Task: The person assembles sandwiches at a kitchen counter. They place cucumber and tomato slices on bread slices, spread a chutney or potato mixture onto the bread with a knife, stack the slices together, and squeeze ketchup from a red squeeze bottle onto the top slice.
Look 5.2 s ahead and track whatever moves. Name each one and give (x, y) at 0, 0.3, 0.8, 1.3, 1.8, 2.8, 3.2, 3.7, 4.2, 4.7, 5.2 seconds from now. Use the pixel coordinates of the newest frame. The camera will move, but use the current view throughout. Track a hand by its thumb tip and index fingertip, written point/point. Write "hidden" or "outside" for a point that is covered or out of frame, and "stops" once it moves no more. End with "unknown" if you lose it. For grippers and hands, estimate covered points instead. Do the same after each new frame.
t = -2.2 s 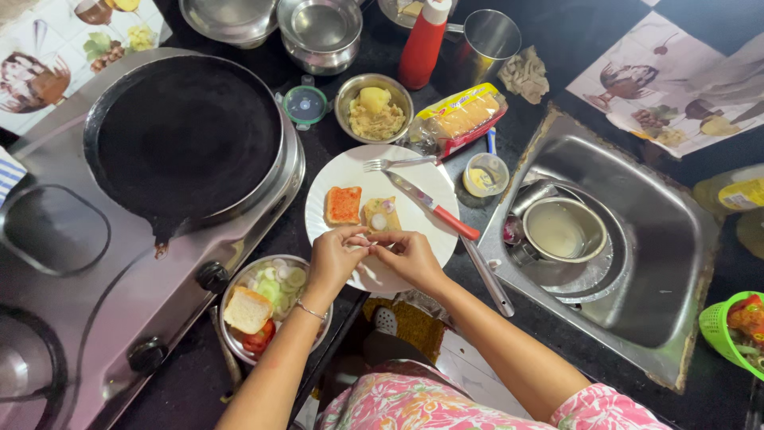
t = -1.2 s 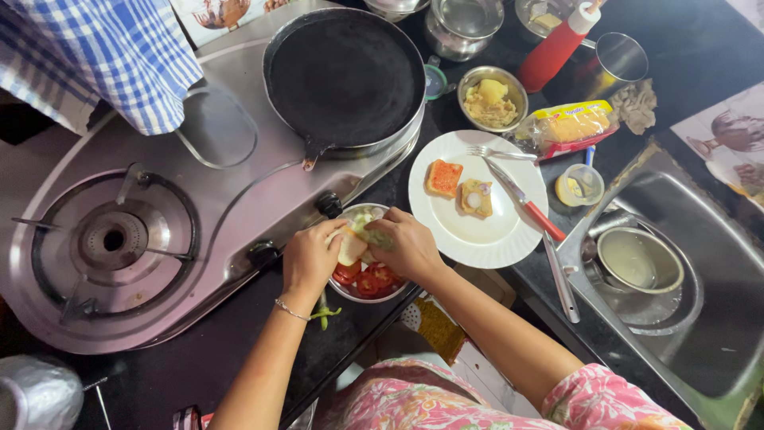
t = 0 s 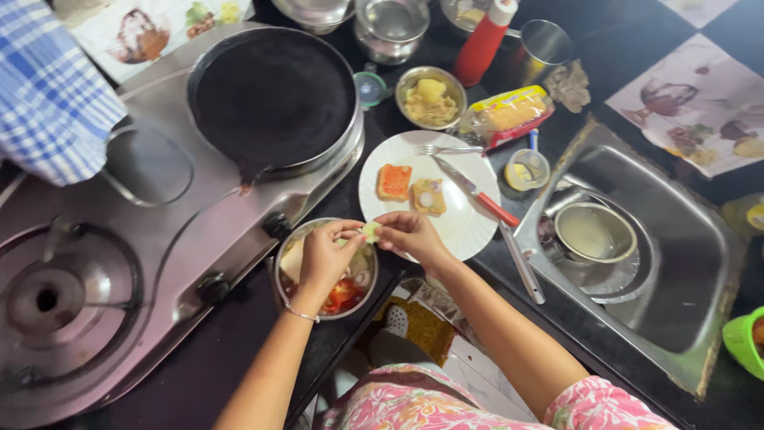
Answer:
cucumber slice: (370, 231) (439, 208) (434, 209) (434, 208) (439, 203) stops
cucumber slice: hidden hidden hidden hidden hidden (376, 228) (411, 205) (423, 197) (426, 197) (429, 189) (429, 189)
left hand: (361, 239)/(361, 229) (396, 227)/(393, 217) (417, 228)/(417, 212) (419, 228)/(420, 212) (322, 214)/(322, 205) (369, 226)/(367, 225) (404, 203)/(401, 200) (416, 193)/(414, 191) (417, 192)/(413, 188) (354, 191)/(352, 187) (328, 218)/(327, 213)
right hand: (382, 232)/(378, 227) (446, 209)/(445, 204) (438, 212)/(439, 206) (438, 206)/(438, 203) (363, 246)/(358, 236) (394, 225)/(390, 228) (450, 197)/(442, 200) (441, 198)/(437, 200) (439, 200)/(434, 198) (375, 250)/(371, 240) (360, 296)/(344, 286)

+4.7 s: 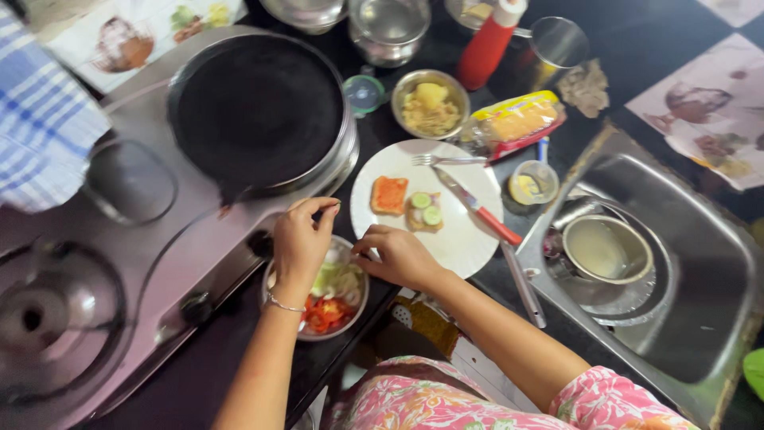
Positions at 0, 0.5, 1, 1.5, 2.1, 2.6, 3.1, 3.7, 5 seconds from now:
bread slice with red sauce: (389, 195) (389, 195) (389, 195) (389, 195) (389, 195) (390, 196) (385, 200) (391, 152) (416, 144)
steel fork: (449, 160) (449, 160) (449, 160) (449, 160) (449, 160) (446, 161) (445, 163) (432, 117) (450, 117)
tomato slice: hidden (331, 311) (369, 236) (423, 213) stops
left hand: (334, 205)/(333, 200) (307, 234)/(306, 228) (355, 237)/(356, 231) (410, 212)/(408, 209) (409, 212)/(406, 205) (394, 217)/(386, 177) (391, 219)/(377, 183) (399, 145)/(383, 140) (392, 131)/(407, 127)
right hand: (358, 266)/(355, 255) (343, 313)/(327, 302) (384, 232)/(379, 228) (434, 211)/(433, 205) (430, 212)/(430, 207) (459, 177)/(454, 168) (448, 172)/(457, 168) (436, 126)/(435, 126) (459, 152)/(453, 137)

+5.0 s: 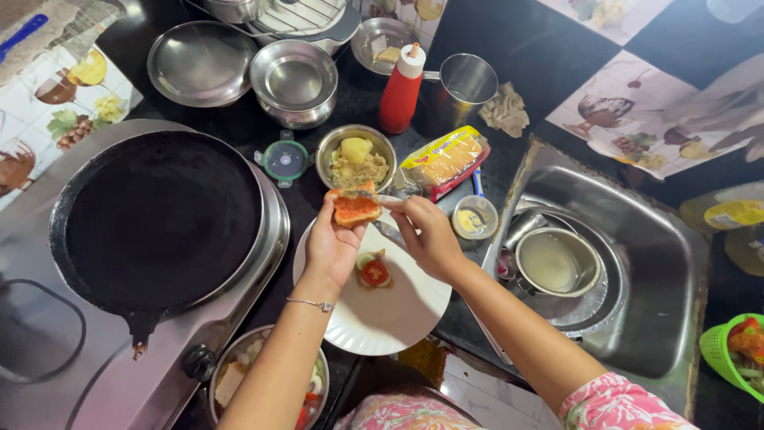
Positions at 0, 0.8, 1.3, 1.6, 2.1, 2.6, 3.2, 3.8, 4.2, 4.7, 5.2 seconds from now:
bread slice with red sauce: (355, 205) (358, 211) (338, 221) (335, 223) (343, 224) (351, 229) (352, 224) (359, 220) (360, 218) (352, 221) (381, 255)
red-handled knife: (395, 236) (395, 236) (395, 236) (395, 236) (427, 238) (385, 255) (400, 237) (383, 258) (394, 242) (406, 268) (417, 255)
steel fork: (375, 197) (382, 216) (377, 181) (390, 192) stops
left hand: (327, 197)/(343, 189) (334, 208)/(347, 192) (311, 219)/(327, 204) (307, 218)/(324, 204) (310, 220)/(334, 202) (321, 223)/(350, 211) (319, 217)/(348, 207) (308, 221)/(358, 202) (324, 213)/(359, 202) (320, 218)/(350, 207) (330, 220)/(391, 229)
right hand: (396, 217)/(386, 204) (398, 221)/(390, 218) (388, 183)/(378, 177) (419, 219)/(415, 210) (432, 251)/(434, 241) (396, 258)/(392, 257) (418, 258)/(404, 233) (398, 273)/(382, 243) (409, 257)/(393, 230) (427, 283)/(405, 255) (427, 241)/(424, 241)

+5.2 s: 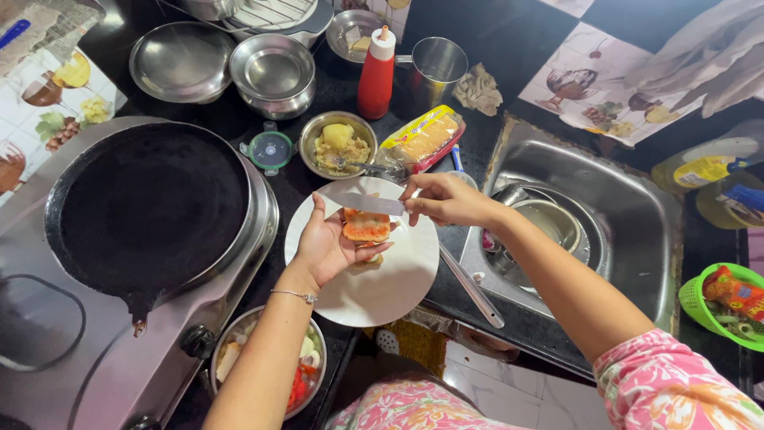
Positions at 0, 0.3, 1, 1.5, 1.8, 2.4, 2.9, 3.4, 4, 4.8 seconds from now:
bread slice with red sauce: (365, 225) (363, 225) (356, 222) (350, 213) (348, 213) (344, 207) (348, 206) (349, 209) (345, 202) (325, 197)
red-handled knife: (394, 207) (391, 209) (392, 210) (401, 204) (401, 207) (405, 208) (409, 204) (404, 215) (389, 215) (388, 216)
left hand: (313, 191)/(372, 197) (299, 196)/(368, 196) (306, 199)/(360, 199) (319, 197)/(356, 195) (317, 197)/(352, 195) (314, 194)/(351, 193) (315, 189)/(352, 187) (317, 191)/(354, 190) (309, 192)/(344, 180) (284, 191)/(322, 176)
right hand: (407, 203)/(404, 206) (403, 206)/(401, 207) (404, 208)/(402, 209) (419, 212)/(414, 205) (423, 216)/(418, 210) (429, 217)/(418, 210) (430, 209)/(421, 202) (417, 214)/(411, 213) (404, 230)/(391, 214) (409, 228)/(396, 213)

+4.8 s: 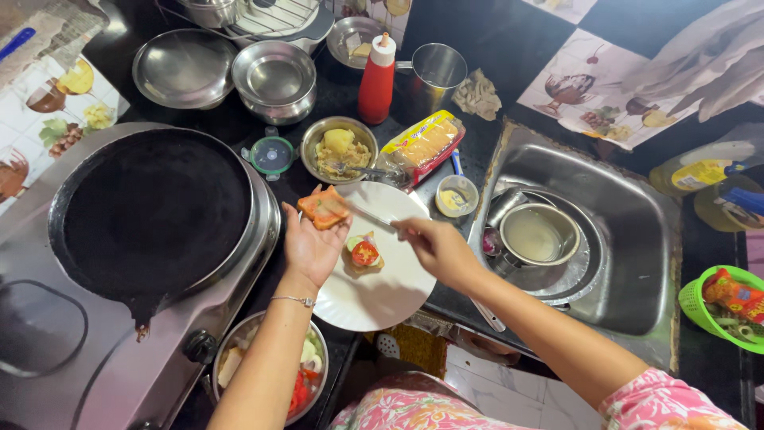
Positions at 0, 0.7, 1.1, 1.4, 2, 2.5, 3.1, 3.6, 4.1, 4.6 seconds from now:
bread slice with red sauce: (325, 208) (320, 188) (319, 189) (314, 187) (331, 189) (334, 190) (327, 200) (328, 192) stops
red-handled knife: (388, 227) (356, 164) (354, 176) (372, 181) (388, 181) (395, 187) (392, 166) (391, 171) (397, 169) (382, 174)
left hand: (284, 203)/(321, 187) (292, 179)/(315, 169) (289, 181)/(315, 172) (282, 182)/(306, 169) (301, 180)/(329, 169) (303, 183)/(333, 172) (300, 193)/(323, 183) (300, 186)/(324, 178) (296, 184)/(319, 175) (294, 183)/(318, 174)
right hand: (409, 238)/(395, 224) (366, 166)/(364, 164) (364, 175)/(358, 172) (387, 182)/(380, 178) (408, 198)/(397, 189) (414, 194)/(404, 186) (405, 167)/(400, 161) (401, 165)/(393, 168) (412, 168)/(404, 164) (391, 166)/(385, 170)

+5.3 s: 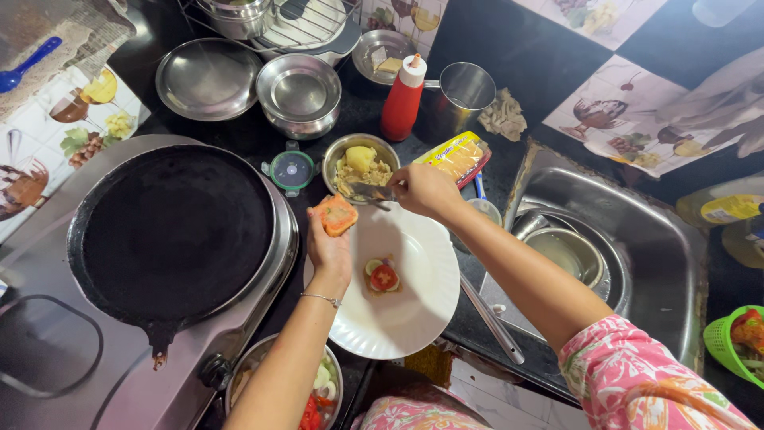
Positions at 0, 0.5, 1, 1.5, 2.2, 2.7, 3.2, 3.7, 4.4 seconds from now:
bread slice with red sauce: (335, 215) (338, 214) (333, 213) (331, 211) (334, 211) (345, 212) (347, 211) (361, 209) (356, 218)
red-handled knife: (388, 193) (383, 195) (406, 194) (375, 185) (381, 197) (400, 215) (413, 217) (382, 242) (402, 233)
left hand: (308, 211)/(327, 197) (309, 211)/(329, 197) (303, 209)/(324, 194) (302, 209)/(321, 194) (304, 208)/(323, 193) (314, 203)/(341, 192) (317, 204)/(345, 189) (324, 207)/(352, 190) (324, 212)/(350, 198)
right hand: (399, 190)/(391, 188) (398, 193)/(388, 193) (420, 192)/(411, 191) (385, 186)/(382, 187) (394, 194)/(385, 190) (416, 221)/(403, 208) (444, 235)/(422, 223) (399, 252)/(389, 237) (419, 243)/(407, 229)

